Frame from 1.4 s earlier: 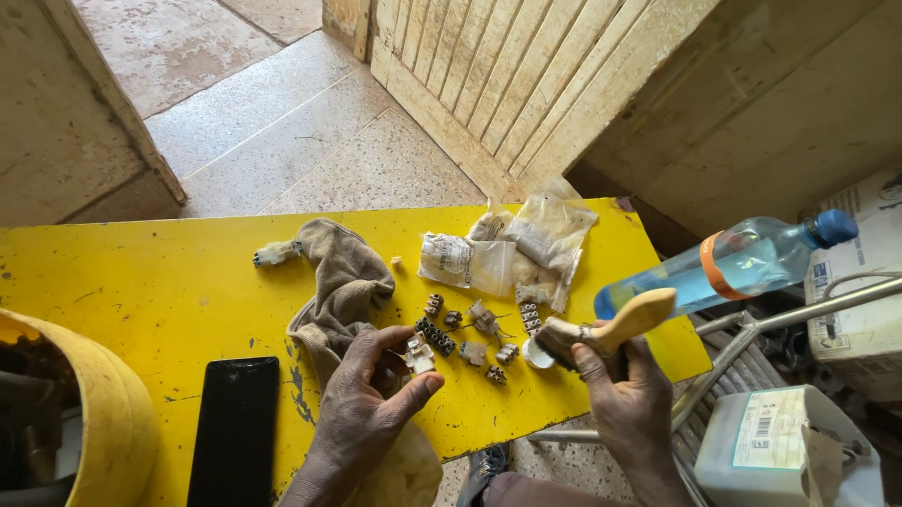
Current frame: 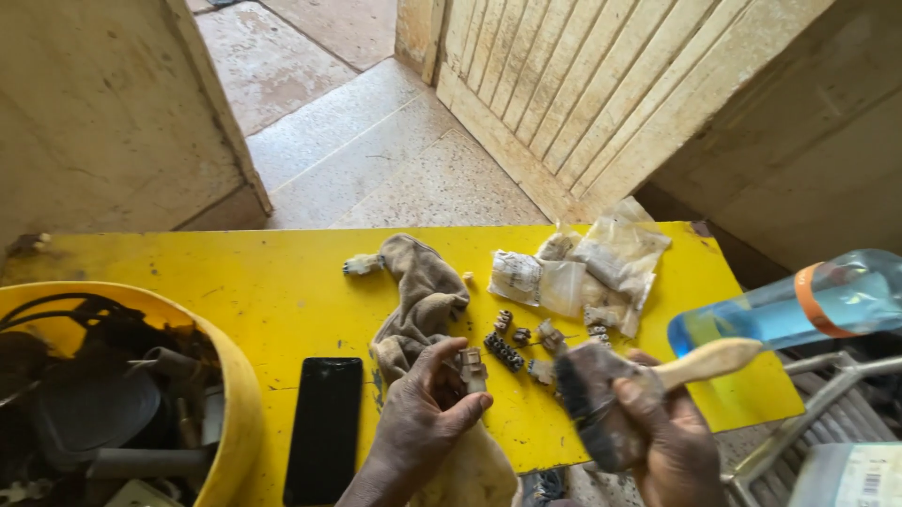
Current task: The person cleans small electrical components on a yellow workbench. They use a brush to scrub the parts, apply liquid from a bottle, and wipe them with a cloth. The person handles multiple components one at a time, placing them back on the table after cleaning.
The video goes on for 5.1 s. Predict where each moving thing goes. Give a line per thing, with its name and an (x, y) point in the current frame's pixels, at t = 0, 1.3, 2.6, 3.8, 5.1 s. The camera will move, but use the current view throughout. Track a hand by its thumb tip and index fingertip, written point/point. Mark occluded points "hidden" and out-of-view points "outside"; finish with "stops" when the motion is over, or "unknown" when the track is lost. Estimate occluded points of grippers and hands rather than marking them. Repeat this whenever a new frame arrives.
wooden-handled paintbrush: (648, 383) (512, 400) (538, 386) (542, 381) (551, 401)
small whitish electrical connector: (472, 372) (445, 374) (451, 378) (450, 365) (444, 360)
left hand: (484, 396)/(470, 342) (456, 400)/(456, 352) (462, 403)/(459, 353) (456, 387)/(445, 330) (457, 382)/(445, 333)
right hand: (624, 385)/(635, 353) (480, 394)/(472, 367) (513, 381)/(509, 351) (501, 385)/(500, 355) (514, 396)/(516, 371)

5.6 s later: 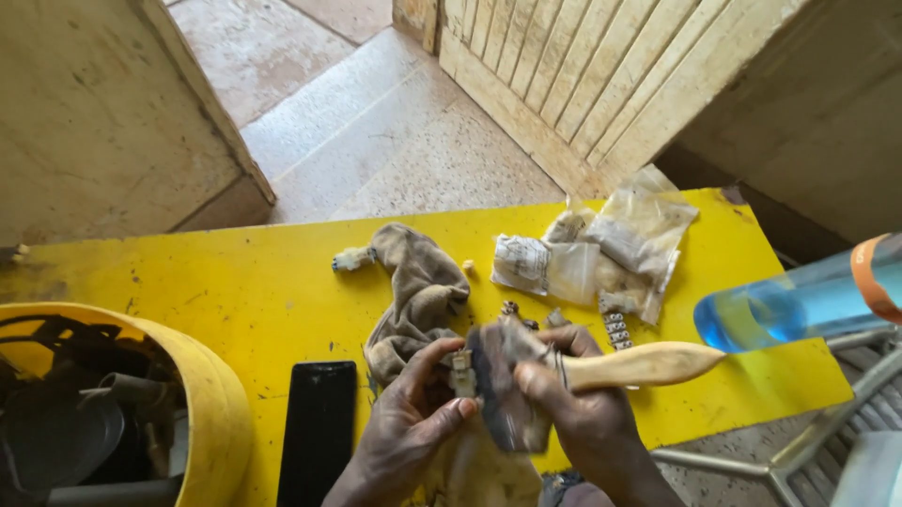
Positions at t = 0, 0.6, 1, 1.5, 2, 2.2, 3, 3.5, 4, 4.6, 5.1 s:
wooden-handled paintbrush: (571, 375) (566, 390) (572, 393) (564, 392) (565, 394) (551, 390) (547, 400) (562, 391) (545, 397) (541, 397) (554, 391)
small whitish electrical connector: (461, 375) (461, 385) (462, 376) (467, 392) (462, 388) (460, 387) (451, 379) (445, 373) (446, 368) (452, 375) (460, 378)
left hand: (475, 401)/(469, 345) (474, 402)/(462, 347) (479, 407)/(463, 344) (476, 419)/(475, 353) (469, 405)/(458, 350) (465, 405)/(457, 350) (456, 396)/(457, 349) (440, 399)/(454, 336) (456, 395)/(452, 336) (454, 404)/(457, 341) (452, 402)/(459, 337)
right hand: (529, 373)/(532, 353) (523, 386)/(526, 364) (531, 394)/(534, 372) (525, 398)/(529, 380) (523, 394)/(526, 374) (516, 398)/(521, 378) (509, 401)/(508, 377) (520, 385)/(525, 360) (509, 396)/(513, 374) (507, 400)/(512, 379) (514, 389)/(514, 362)

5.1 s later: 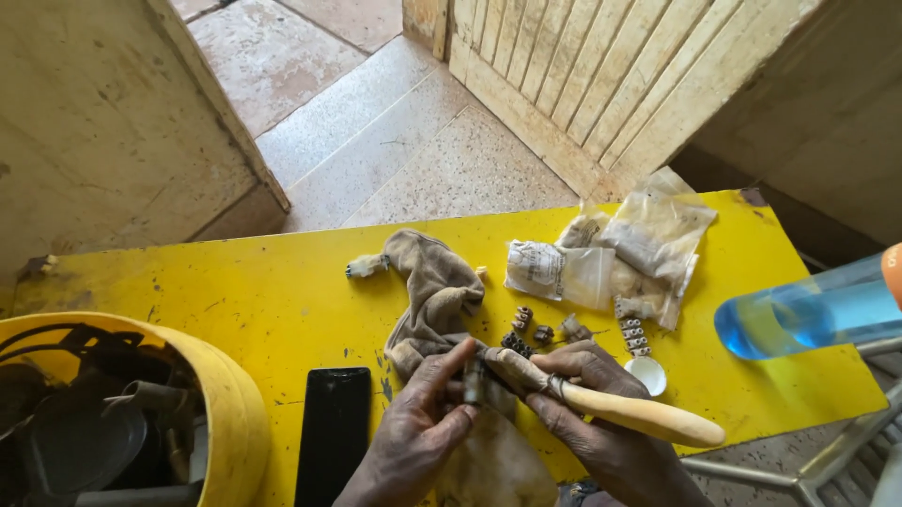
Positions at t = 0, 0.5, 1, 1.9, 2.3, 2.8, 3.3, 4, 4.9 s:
wooden-handled paintbrush: (571, 394) (572, 403) (558, 395) (550, 400) (555, 406) (557, 408) (545, 416) (543, 442) (533, 428)
small whitish electrical connector: (474, 380) (464, 371) (465, 380) (461, 374) (466, 372) (463, 372) (458, 361) (468, 383) (473, 374)
left hand: (466, 404)/(472, 339) (471, 391)/(469, 346) (472, 392)/(478, 358) (470, 390)/(476, 354) (471, 388)/(475, 354) (467, 381)/(470, 343) (465, 387)/(469, 348) (466, 402)/(465, 347) (464, 394)/(459, 330)
right hand: (529, 392)/(529, 364) (528, 402)/(523, 377) (518, 392)/(521, 368) (514, 395)/(518, 371) (516, 401)/(519, 375) (512, 404)/(518, 375) (507, 418)/(509, 391) (512, 423)/(516, 395) (515, 418)/(509, 380)

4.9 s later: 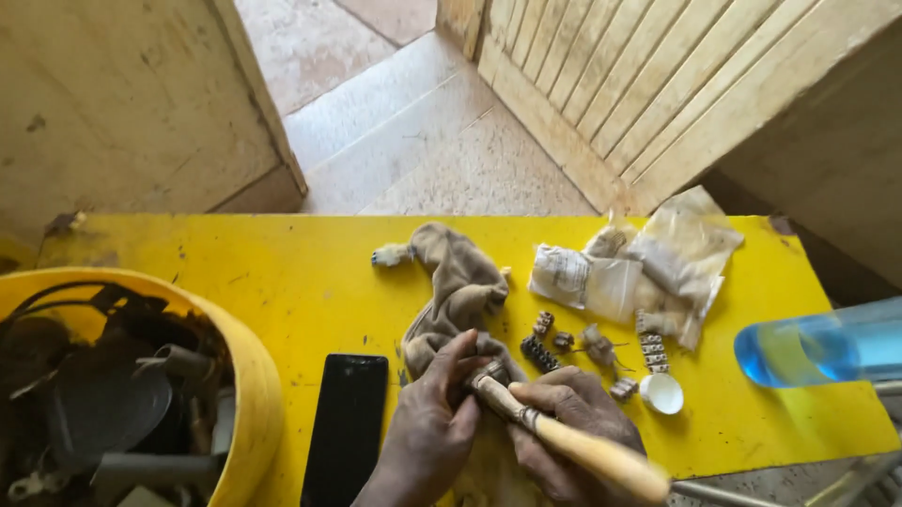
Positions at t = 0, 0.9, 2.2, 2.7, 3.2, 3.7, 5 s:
wooden-handled paintbrush: (547, 430) (540, 434) (579, 431) (566, 400) (579, 395) (586, 419) (555, 395)
small whitish electrical connector: (486, 372) (488, 376) (482, 381) (482, 378) (484, 382) (488, 379) (483, 390)
left hand: (476, 392)/(474, 327) (476, 401)/(474, 330) (489, 407)/(483, 352) (489, 410)/(487, 352) (487, 410)/(482, 330) (489, 411)/(478, 323) (496, 418)/(479, 378)
right hand: (529, 419)/(525, 379) (517, 418)/(513, 387) (538, 429)/(534, 409) (530, 400)/(534, 385) (537, 388)/(542, 377) (544, 414)/(549, 404) (523, 392)/(518, 360)

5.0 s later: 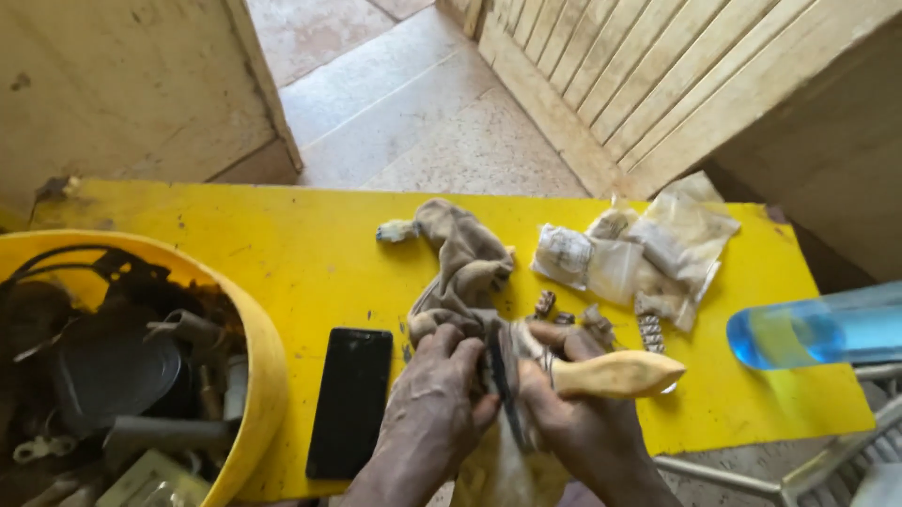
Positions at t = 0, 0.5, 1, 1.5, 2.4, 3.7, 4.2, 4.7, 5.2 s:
wooden-handled paintbrush: (561, 377) (566, 384) (557, 395) (627, 373) (773, 390) (775, 379) (615, 386) (569, 419) (573, 404)
small whitish electrical connector: (488, 372) (490, 370) (495, 370) (500, 370) (512, 382) (503, 385) (499, 389) stops
left hand: (499, 398)/(484, 360) (500, 397)/(486, 359) (497, 397)/(485, 357) (502, 396)/(491, 346) (519, 405)/(513, 379) (505, 404)/(500, 377) (506, 405)/(484, 393) stops
right hand: (529, 373)/(525, 342) (534, 378)/(528, 349) (528, 396)/(518, 357) (578, 368)/(578, 341) (737, 386)/(749, 372) (750, 361)/(754, 346) (584, 382)/(587, 362) (546, 420)/(560, 386) (554, 399)/(572, 373)

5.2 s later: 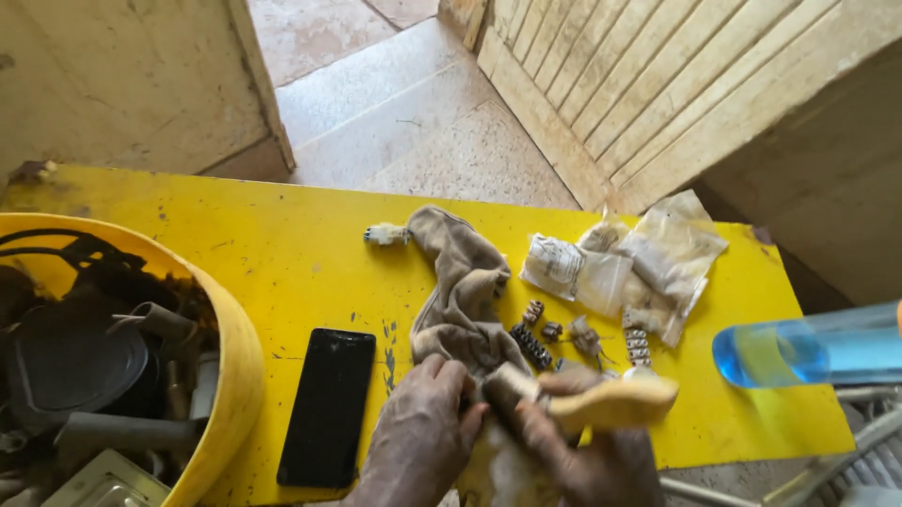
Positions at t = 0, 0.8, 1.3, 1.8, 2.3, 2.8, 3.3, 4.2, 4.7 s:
wooden-handled paintbrush: (555, 408) (612, 394) (628, 386) (581, 404) (628, 396) (606, 404) (588, 402) (595, 407) (586, 407)
small whitish electrical connector: (476, 388) (480, 381) (495, 375) (471, 380) (499, 389) (488, 362) (486, 367) (481, 359) (478, 360)
left hand: (485, 404)/(462, 395) (484, 390)/(488, 375) (483, 389)/(483, 378) (481, 388)/(476, 380) (504, 398)/(506, 372) (496, 376)/(500, 360) (490, 380)/(494, 349) (480, 378)/(485, 322) (478, 359)/(485, 333)
right hand: (536, 403)/(555, 377) (570, 395)/(581, 372) (585, 386)/(599, 368) (543, 406)/(558, 374) (595, 396)/(597, 369) (565, 396)/(585, 375) (550, 388)/(572, 378) (558, 392)/(578, 377) (540, 388)/(559, 372)

